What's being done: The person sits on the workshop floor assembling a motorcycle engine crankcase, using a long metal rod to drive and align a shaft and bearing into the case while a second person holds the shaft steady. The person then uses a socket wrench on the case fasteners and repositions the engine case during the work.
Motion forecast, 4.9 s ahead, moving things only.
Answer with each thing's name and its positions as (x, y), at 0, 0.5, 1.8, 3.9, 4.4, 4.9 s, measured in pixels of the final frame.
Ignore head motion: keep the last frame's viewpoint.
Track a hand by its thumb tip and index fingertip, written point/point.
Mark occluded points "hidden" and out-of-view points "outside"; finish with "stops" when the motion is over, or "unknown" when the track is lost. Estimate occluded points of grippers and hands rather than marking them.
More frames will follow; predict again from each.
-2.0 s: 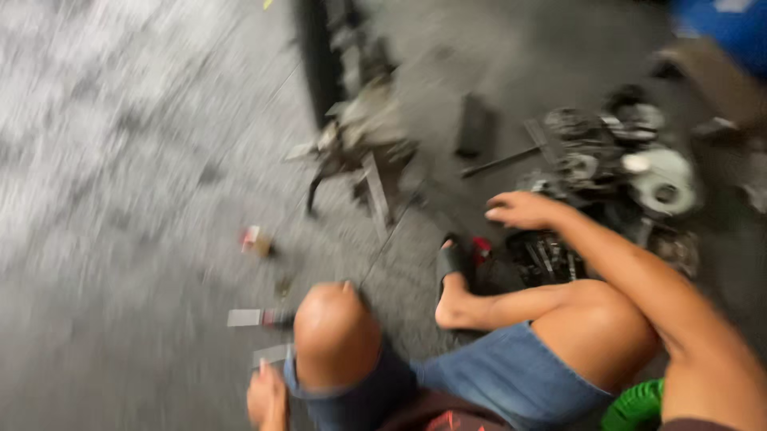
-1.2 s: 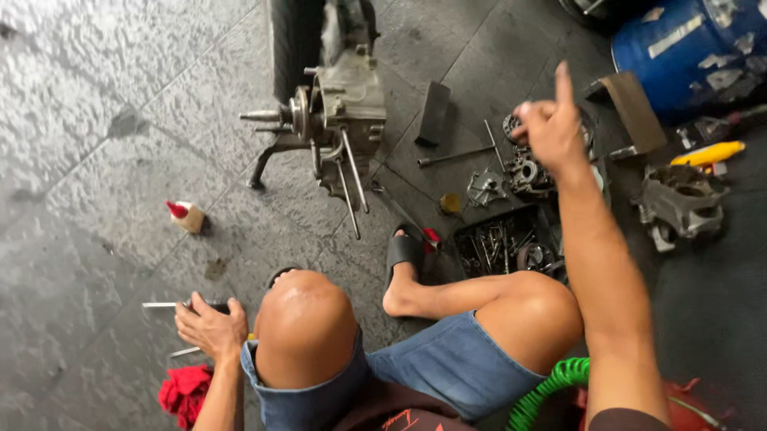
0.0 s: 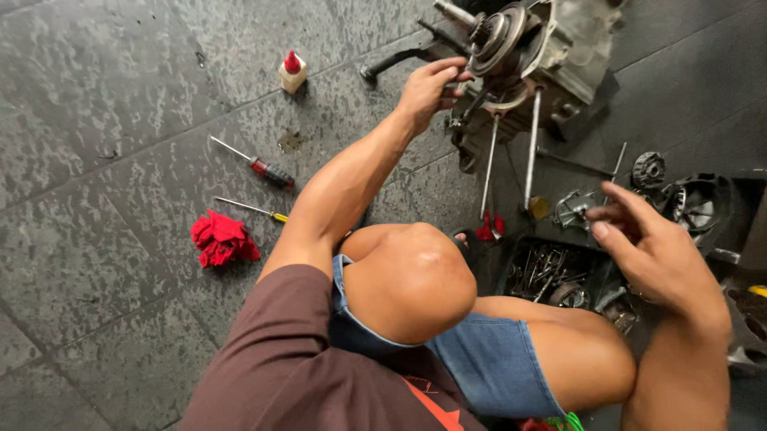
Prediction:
steel crankshaft with bearing and connecting rod: (497, 38) (497, 44) (486, 46) (485, 53) (487, 63) (495, 48)
left hand: (465, 56)/(478, 47) (489, 45)/(499, 38) (486, 18)/(488, 24) unknown
right hand: (599, 231)/(605, 187) (541, 184)/(537, 147) (590, 99)/(576, 98) (461, 134)/(439, 128) (468, 124)/(446, 119) (471, 126)/(449, 121)

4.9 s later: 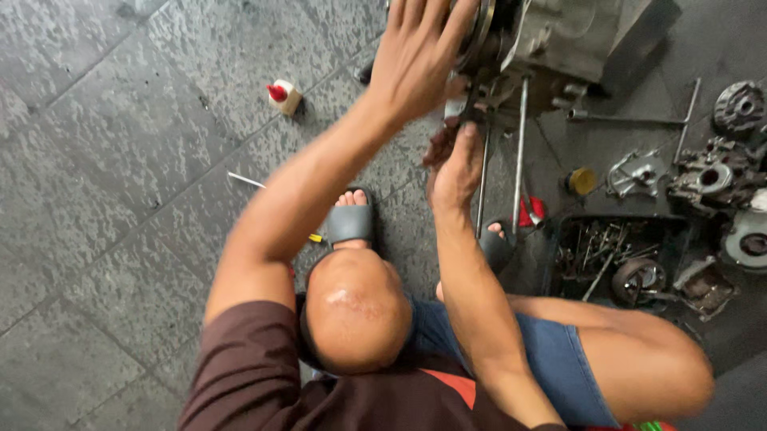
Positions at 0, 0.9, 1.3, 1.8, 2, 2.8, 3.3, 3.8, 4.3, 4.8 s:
steel crankshaft with bearing and connecting rod: (485, 30) (466, 45) (463, 57) (459, 63) (460, 63) (474, 46) (465, 54) (467, 50) (466, 52) (469, 46)
left hand: (453, 75)/(464, 2) (464, 22)/(464, 35) (463, 51)/(468, 47) (440, 43)/(457, 48) (436, 38)/(457, 45) (427, 3)/outside (448, 2)/(462, 15) outside/(467, 1) outside/(470, 9) outside/(473, 2)
right hand: (473, 127)/(449, 124) (468, 129)/(446, 124) (491, 122)/(457, 111) (463, 138)/(443, 137) (465, 137)/(447, 135) (470, 133)/(454, 129) (466, 138)/(450, 133) (466, 134)/(450, 129) (464, 134)/(448, 129) (470, 135)/(453, 129)

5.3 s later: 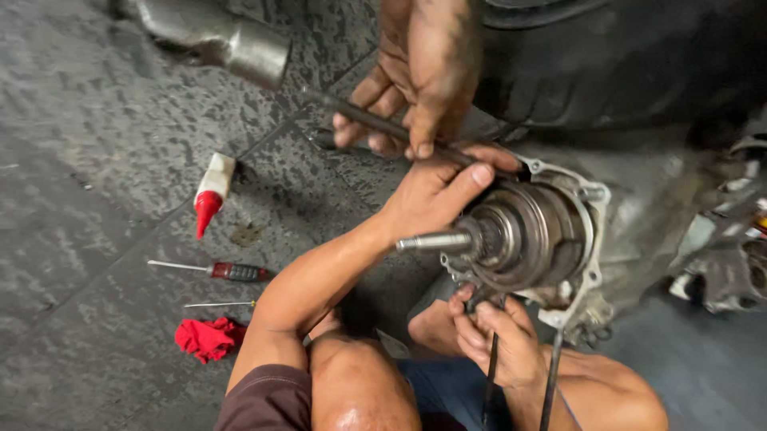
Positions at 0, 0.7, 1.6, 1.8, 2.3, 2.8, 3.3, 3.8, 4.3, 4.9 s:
steel crankshaft with bearing and connecting rod: (513, 237) (535, 295) (512, 245) (495, 223) (487, 221) (493, 213) (491, 210) stops
left hand: (488, 172)/(510, 166) (457, 234)/(458, 207) (457, 168)/(473, 155) (485, 166)/(501, 171) (505, 166)/(500, 191) (510, 173)/(522, 209) (506, 166)/(487, 195) (508, 169)/(493, 195) (507, 168)/(490, 192) (500, 159)/(478, 192)
right hand: (485, 311)/(468, 299) (497, 338)/(469, 346) (482, 310)/(464, 305) (482, 294)/(459, 301) (479, 278)/(457, 286) (478, 258)/(458, 267) (479, 262)/(458, 271) stops

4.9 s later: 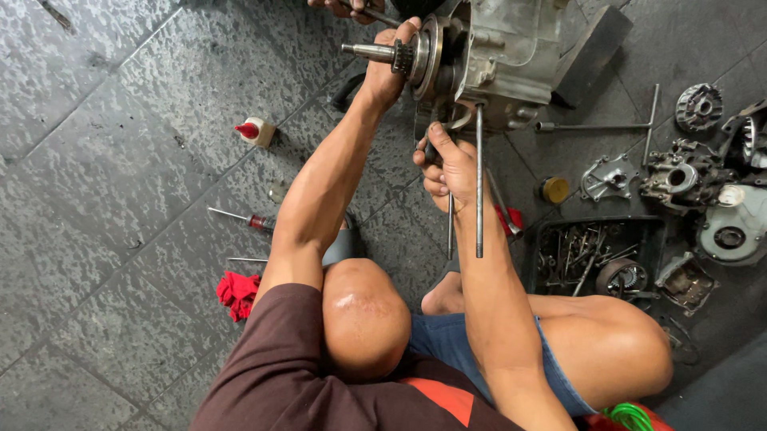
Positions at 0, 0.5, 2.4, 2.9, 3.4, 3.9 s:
steel crankshaft with bearing and connecting rod: (427, 60) (427, 60) (450, 63) (463, 62) (438, 58) (434, 59)
right hand: (439, 124)/(427, 147) (439, 125)/(426, 148) (465, 114)/(450, 138) (474, 114)/(458, 139) (451, 125)/(437, 147) (446, 126)/(432, 148)

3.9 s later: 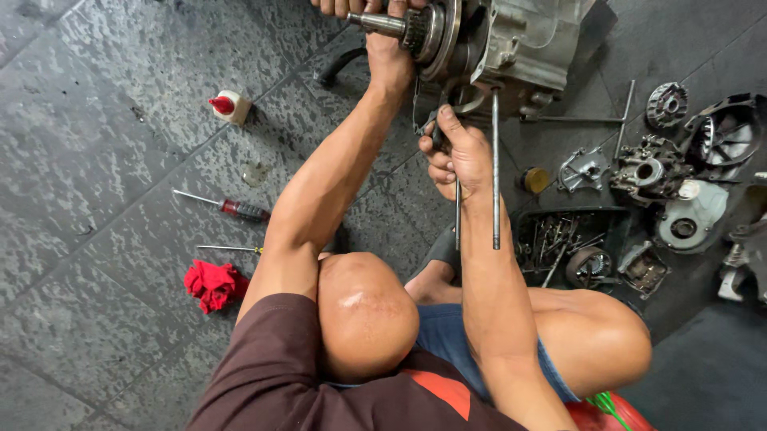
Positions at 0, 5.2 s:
steel crankshaft with bearing and connecting rod: (441, 35) (446, 58)

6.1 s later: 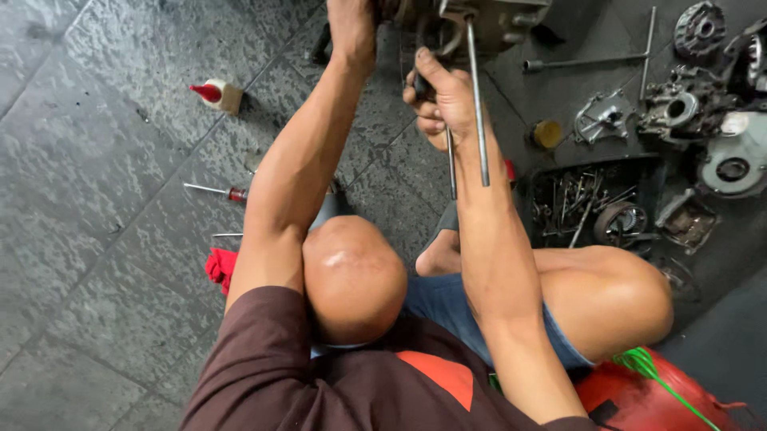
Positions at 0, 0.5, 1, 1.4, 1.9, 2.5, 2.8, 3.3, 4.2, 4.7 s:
steel crankshaft with bearing and connecting rod: (410, 12) outside outside outside (415, 36) (414, 58) (409, 60) (392, 41) hidden hidden
right hand: (428, 52)/(419, 81) (432, 38)/(422, 68) (446, 48)/(434, 76) (447, 61)/(430, 87) (432, 101)/(417, 114) (428, 107)/(416, 118) (424, 105)/(412, 115) (419, 97)/(407, 110) (595, 175)/(563, 168) (701, 276)/(676, 265)

